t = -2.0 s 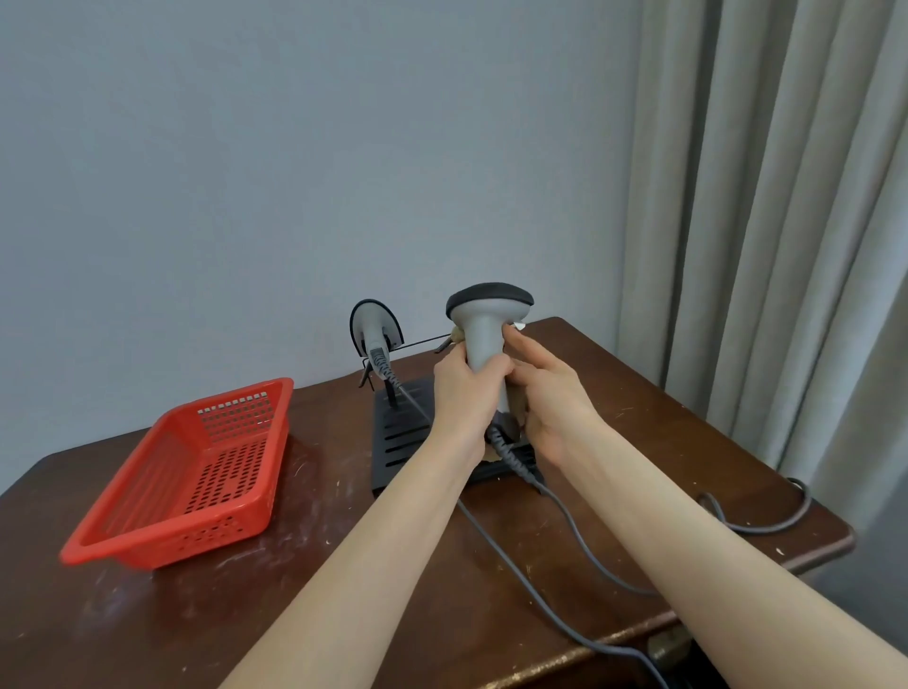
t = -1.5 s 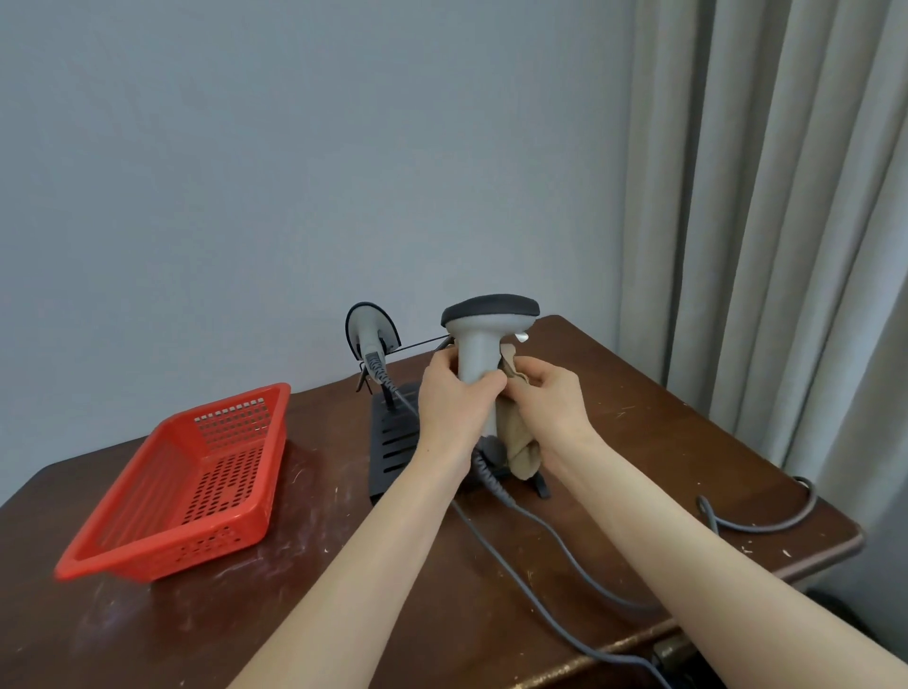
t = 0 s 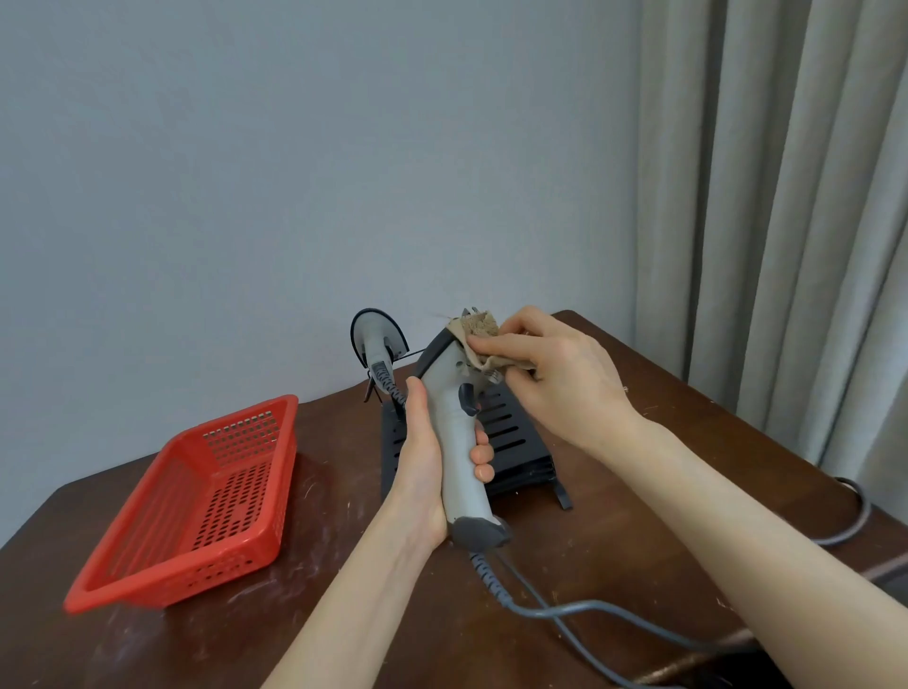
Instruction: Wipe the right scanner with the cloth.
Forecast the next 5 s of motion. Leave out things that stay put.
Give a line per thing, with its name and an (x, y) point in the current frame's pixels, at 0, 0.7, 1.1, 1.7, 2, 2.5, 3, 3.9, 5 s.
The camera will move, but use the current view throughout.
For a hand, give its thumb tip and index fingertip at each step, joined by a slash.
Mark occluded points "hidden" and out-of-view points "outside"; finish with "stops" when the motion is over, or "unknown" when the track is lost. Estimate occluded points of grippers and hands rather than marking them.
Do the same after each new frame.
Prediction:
beige cloth: (478, 341) (480, 351) (491, 357) (484, 346) (498, 363) (538, 390) (487, 349) (567, 378) (483, 361)
left hand: (418, 366)/(484, 418) (411, 369)/(477, 423) (422, 374)/(487, 429) (423, 371)/(486, 425) (431, 374)/(489, 428) (414, 381)/(478, 437) stops
right hand: (513, 358)/(468, 337) (502, 361)/(470, 342) (507, 359)/(476, 346) (505, 359)/(464, 333) (490, 361)/(461, 345) (514, 336)/(487, 323) (509, 354)/(471, 344) (535, 314)/(530, 313) (502, 363)/(454, 347)

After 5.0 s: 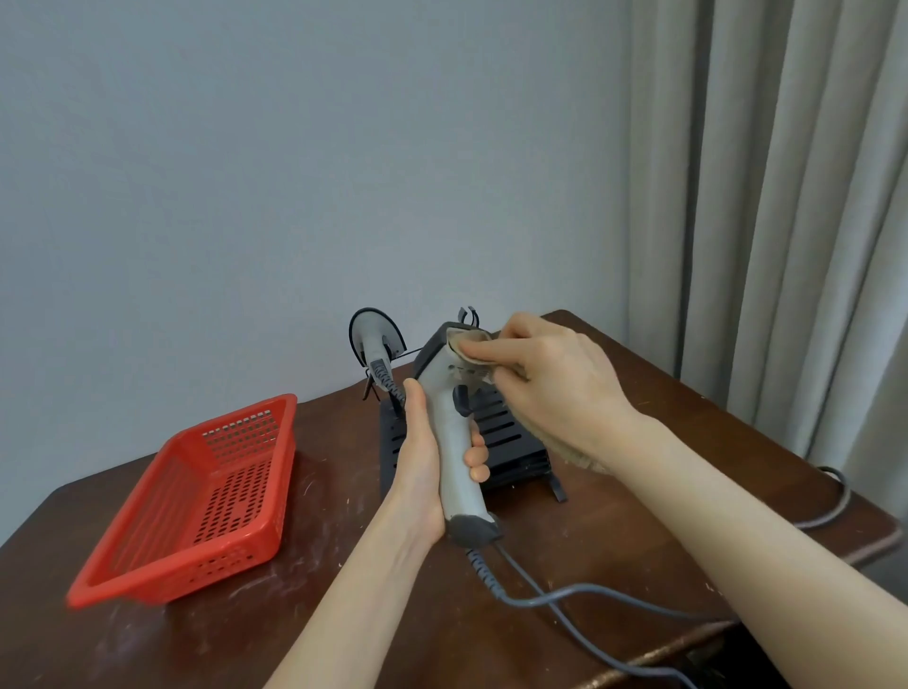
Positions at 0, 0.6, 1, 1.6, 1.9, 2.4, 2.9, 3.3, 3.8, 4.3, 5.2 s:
gray barcode scanner: (444, 405) (452, 413) (454, 417) (448, 407) (446, 409) (440, 410) (447, 413) (444, 405) (448, 404) (444, 412) (452, 422)
beige cloth: (480, 355) (494, 356) (550, 425) (570, 399) (535, 410) (547, 432) (490, 357) (497, 360) (562, 429) (537, 444) (508, 367)
right hand: (499, 357)/(452, 342) (500, 349)/(478, 346) (481, 355)/(459, 355) (537, 326)/(528, 331) (518, 353)/(485, 342) (488, 356)/(478, 360) (510, 355)/(483, 348) (521, 341)/(497, 357) (511, 359)/(495, 366) (502, 366)/(467, 359) (534, 349)/(509, 345)

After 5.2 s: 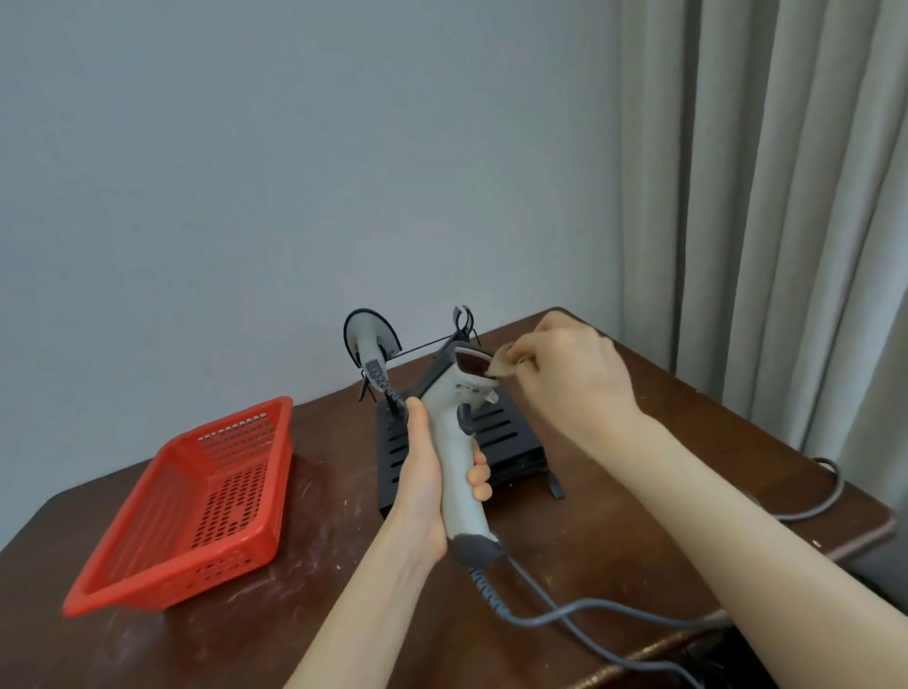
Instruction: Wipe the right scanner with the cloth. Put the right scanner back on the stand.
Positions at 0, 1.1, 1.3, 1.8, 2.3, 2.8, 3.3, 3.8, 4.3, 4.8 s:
gray barcode scanner: (447, 422) (447, 418) (446, 417) (445, 418) (442, 419) (423, 384) (445, 366) (447, 297) (476, 262) (458, 271)
beige cloth: (501, 367) (535, 465) (474, 356) (553, 444) (567, 472) (600, 451) (587, 483) stops
left hand: (415, 391)/(476, 442) (421, 384)/(483, 436) (420, 382)/(483, 432) (420, 381)/(480, 434) (415, 380)/(475, 429) (431, 358)/(449, 381) (474, 379)/(471, 366) (473, 325)/(483, 317) (438, 289)/(463, 291) (473, 364)/(437, 346)
right hand: (528, 348)/(503, 344) (499, 361)/(464, 349) (497, 364)/(457, 350) (528, 344)/(490, 338) (521, 362)/(489, 363) (579, 386)/(562, 382) (549, 405)/(553, 399) (460, 307)/(457, 328) (478, 279)/(487, 304) (475, 290)/(495, 304)

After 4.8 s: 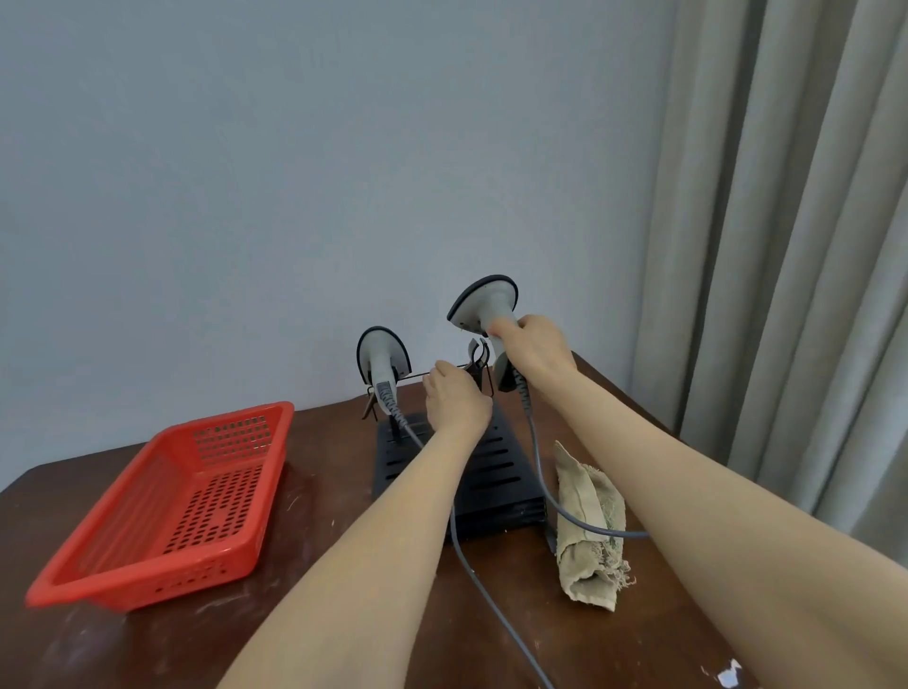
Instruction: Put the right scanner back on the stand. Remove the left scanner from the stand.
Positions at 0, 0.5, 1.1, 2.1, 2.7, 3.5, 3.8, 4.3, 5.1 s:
gray barcode scanner: (492, 313) (490, 314) (468, 324) (470, 339) (476, 338) (470, 345) stops
left hand: (483, 399)/(449, 375) (486, 399)/(455, 384) (483, 393)/(461, 392) (473, 398)/(467, 395) (477, 400)/(465, 389) (384, 342)/(383, 315) (374, 407)/(341, 382) (402, 413)/(385, 410) (388, 416)/(385, 413)
right hand: (498, 328)/(516, 345) (492, 326)/(512, 341) (472, 333)/(476, 328) (475, 351)/(485, 342) (474, 359)/(491, 343) (454, 339)/(463, 313) (386, 356)/(411, 371) (352, 374)/(378, 384) (365, 370)/(386, 347)

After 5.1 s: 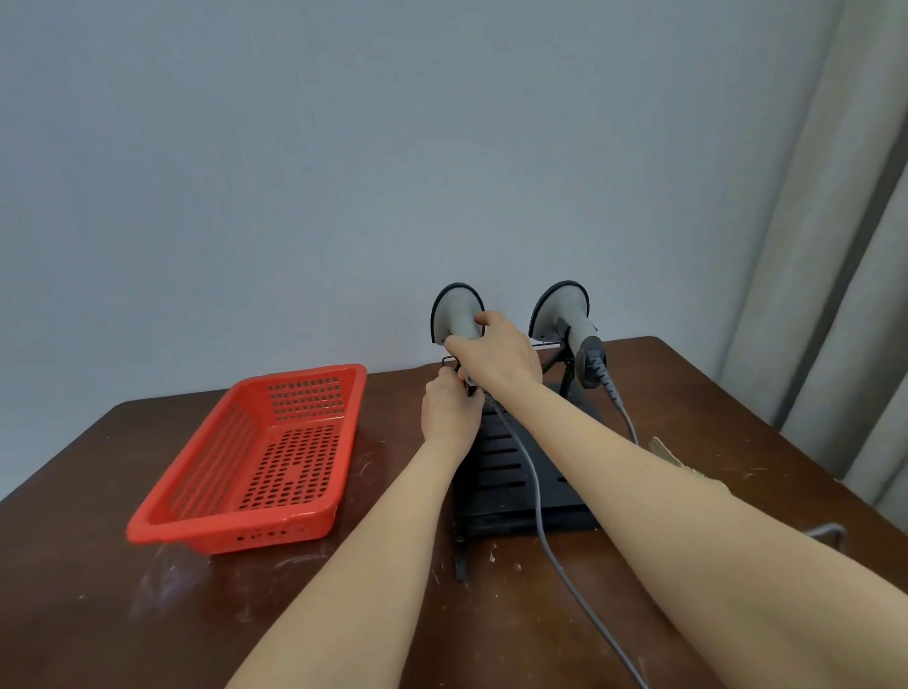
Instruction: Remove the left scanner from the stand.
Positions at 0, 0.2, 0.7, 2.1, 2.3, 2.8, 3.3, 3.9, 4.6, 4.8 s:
gray barcode scanner: (461, 320) (464, 299) (496, 298) (547, 395) (544, 400) (552, 397) (556, 395) (548, 400) (545, 396) (543, 395)
left hand: (465, 391)/(461, 387) (470, 392)/(457, 388) (448, 381)/(431, 370) (494, 344)/(506, 365) (429, 337)/(448, 357) (400, 379)/(404, 370) (398, 380)/(401, 367) (350, 337)/(421, 363) (360, 338)/(423, 364) (360, 339)/(422, 365)
right hand: (452, 341)/(472, 317) (457, 327)/(461, 331) (509, 328)/(499, 337) (549, 393)/(511, 438) (533, 407)/(507, 440) (537, 418)/(522, 436) (544, 417)/(520, 435) (534, 433)/(512, 448) (532, 432)/(500, 440) (530, 431)/(500, 441)

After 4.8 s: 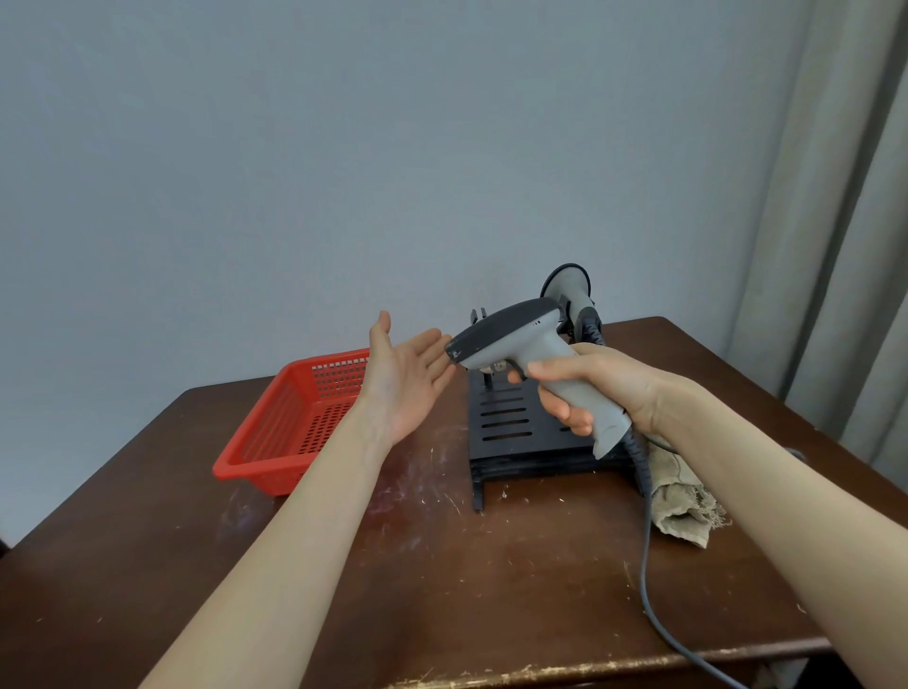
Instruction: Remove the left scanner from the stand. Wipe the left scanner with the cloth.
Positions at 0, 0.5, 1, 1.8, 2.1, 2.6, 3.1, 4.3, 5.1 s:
gray barcode scanner: (539, 349) (539, 355) (537, 359) (533, 356) (543, 360) (531, 352) (530, 354) (520, 348) (507, 350)
beige cloth: (681, 500) (681, 500) (681, 500) (681, 500) (681, 500) (681, 500) (679, 479) (566, 327) (559, 375)
left hand: (390, 311)/(442, 335) (390, 313)/(445, 338) (388, 313)/(443, 340) (517, 364)/(531, 372) (562, 323)/(576, 372) (548, 333)/(555, 350) (555, 348)/(550, 362) (516, 335)/(542, 352) (488, 326)/(521, 336)
right hand: (524, 370)/(503, 384) (519, 379)/(509, 391) (519, 378)/(500, 397) (528, 336)/(532, 390) (538, 329)/(538, 400) (661, 408)/(682, 422) (668, 430)/(680, 432) (555, 302)/(532, 279) (542, 335)/(512, 319)

